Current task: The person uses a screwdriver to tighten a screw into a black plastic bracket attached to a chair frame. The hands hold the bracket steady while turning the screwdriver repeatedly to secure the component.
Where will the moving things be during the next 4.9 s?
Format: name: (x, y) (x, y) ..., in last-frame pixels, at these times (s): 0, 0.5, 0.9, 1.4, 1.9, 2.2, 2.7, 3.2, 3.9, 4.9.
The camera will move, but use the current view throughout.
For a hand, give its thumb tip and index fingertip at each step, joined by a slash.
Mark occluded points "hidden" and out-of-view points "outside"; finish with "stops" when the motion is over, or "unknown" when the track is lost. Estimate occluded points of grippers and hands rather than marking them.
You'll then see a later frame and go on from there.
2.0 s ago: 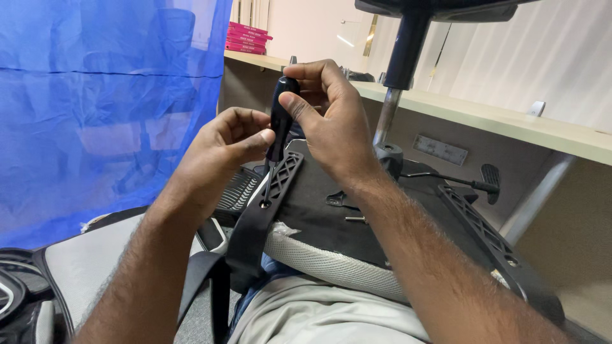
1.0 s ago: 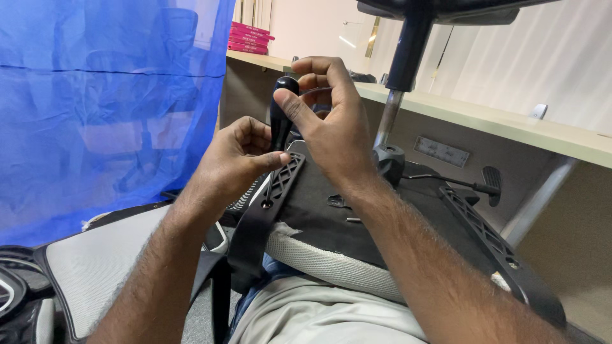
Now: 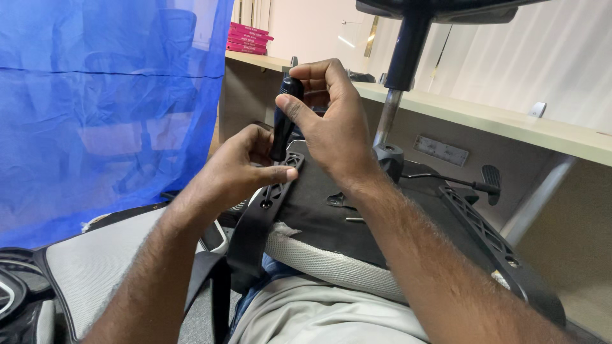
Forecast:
left hand: (298, 172)/(280, 149) (274, 146)/(287, 140) (275, 151)/(285, 148) (294, 158)/(274, 145) (299, 162)/(270, 149) (289, 151)/(285, 146) (274, 144)/(290, 140) (278, 148)/(276, 138) (291, 155)/(274, 143) (274, 146)/(286, 137)
right hand: (278, 99)/(292, 77) (291, 102)/(290, 78) (293, 99)/(286, 78) (274, 98)/(296, 73) (273, 96)/(292, 78) (274, 96)/(284, 81) (288, 93)/(275, 74) (283, 94)/(280, 73) (261, 96)/(293, 77) (289, 97)/(279, 77)

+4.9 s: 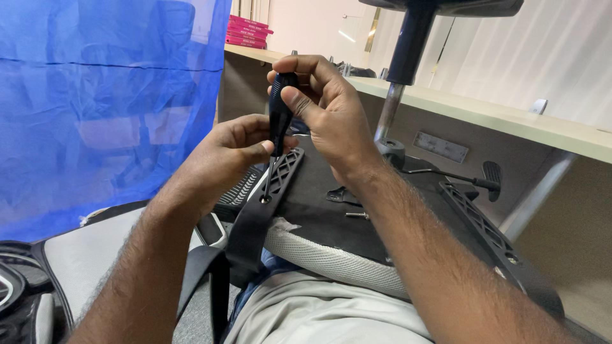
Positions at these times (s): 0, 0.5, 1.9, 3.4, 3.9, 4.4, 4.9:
left hand: (273, 140)/(285, 131) (284, 147)/(279, 130) (268, 135)/(282, 126) (288, 132)/(286, 122) (274, 138)/(293, 132) (283, 150)/(279, 137) (300, 151)/(273, 136)
right hand: (288, 91)/(278, 70) (281, 90)/(280, 63) (288, 87)/(273, 65) (270, 90)/(291, 73) (288, 83)/(279, 71) (288, 78)/(293, 58) (275, 92)/(303, 73)

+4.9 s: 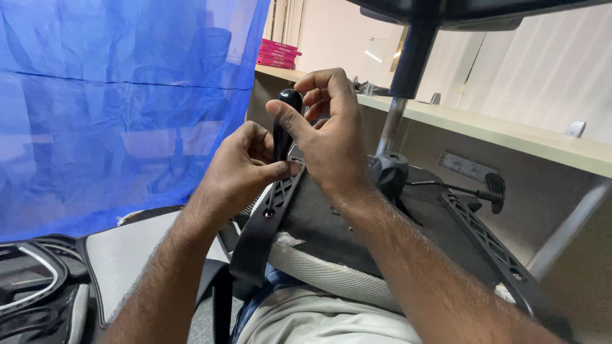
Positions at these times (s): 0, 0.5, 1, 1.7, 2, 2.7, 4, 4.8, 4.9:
black-handled screwdriver: (282, 144) (290, 146) (286, 146) (298, 151) (301, 153) (293, 149) stops
left hand: (299, 165)/(274, 151) (282, 157)/(284, 139) (286, 159)/(296, 151) (303, 170)/(291, 157) (290, 158)/(297, 146) (290, 161)/(301, 158) (310, 172)/(288, 161) (288, 166)/(303, 154) (287, 166)/(302, 155)
right hand: (271, 109)/(300, 92) (295, 105)/(303, 92) (305, 105)/(296, 88) (287, 111)/(311, 96) (292, 116)/(310, 99) (305, 111)/(299, 97) (284, 119)/(306, 102) (291, 116)/(302, 101) (292, 116)/(301, 100)

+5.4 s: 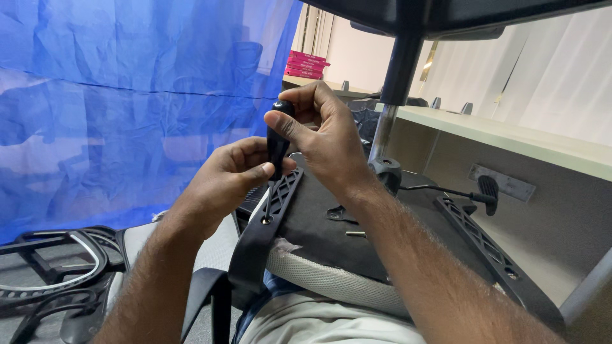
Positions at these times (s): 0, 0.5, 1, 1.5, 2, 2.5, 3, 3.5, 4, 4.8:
left hand: (275, 162)/(287, 153) (282, 165)/(281, 154) (291, 167)/(272, 155) (293, 165)/(272, 154) (264, 151)/(270, 144) (271, 163)/(285, 152) (287, 166)/(286, 159) (292, 174)/(281, 162) (271, 156)/(279, 143) (268, 159)/(278, 151)
right hand: (272, 118)/(282, 106) (278, 114)/(273, 94) (257, 122)/(287, 100) (257, 112)/(290, 98) (271, 116)/(273, 94) (285, 116)/(271, 94) (274, 119)/(286, 85) (271, 116)/(301, 100) (278, 117)/(285, 100) (277, 110)/(266, 94)

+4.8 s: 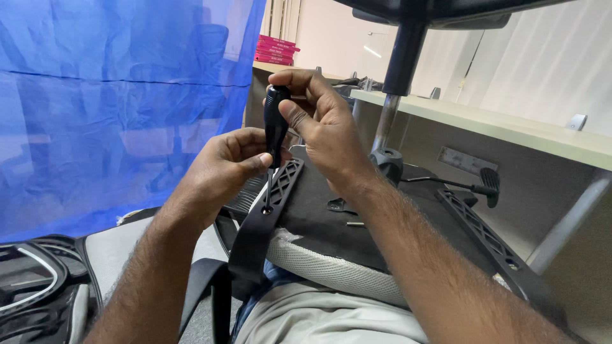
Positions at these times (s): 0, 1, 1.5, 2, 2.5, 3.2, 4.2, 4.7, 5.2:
black-handled screwdriver: (274, 139) (275, 142) (276, 141) (288, 146) (288, 145) (283, 145) (273, 136) (269, 136) (267, 138)
left hand: (272, 154)/(281, 144) (275, 159)/(274, 144) (288, 161)/(272, 149) (306, 164)/(275, 157) (277, 146)/(281, 144) (280, 160)/(289, 155) (271, 151)/(281, 144) (278, 152)/(269, 144) (287, 160)/(269, 146)
right hand: (283, 102)/(271, 85) (292, 101)/(274, 83) (274, 112)/(281, 84) (275, 113)/(304, 91) (288, 113)/(298, 93) (291, 113)/(281, 89) (283, 100)/(271, 81) (257, 105)/(264, 77) (257, 103)/(271, 86)

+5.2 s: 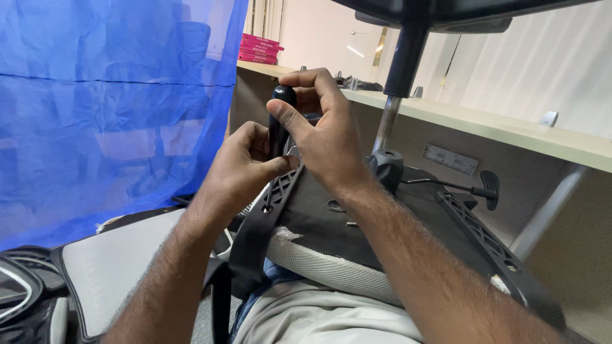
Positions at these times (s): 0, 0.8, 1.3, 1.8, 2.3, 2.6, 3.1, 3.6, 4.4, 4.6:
black-handled screwdriver: (277, 140) (289, 145) (296, 149) (297, 148) (293, 148) (286, 145) (283, 145) (280, 144) (283, 147) (286, 150)
left hand: (296, 162)/(277, 148) (285, 157)/(292, 155) (299, 165)/(288, 162) (303, 161)/(298, 157) (290, 163)/(300, 156) (290, 160)/(297, 155) (296, 167)/(283, 159) (297, 168)/(278, 156) (280, 163)/(283, 135) (283, 164)/(284, 138)
right hand: (271, 106)/(283, 88) (292, 110)/(295, 86) (282, 113)/(306, 92) (294, 114)/(298, 93) (300, 111)/(290, 90) (301, 107)/(282, 86) (275, 109)/(294, 83) (266, 110)/(296, 94) (289, 110)/(280, 94) (293, 112)/(282, 96)

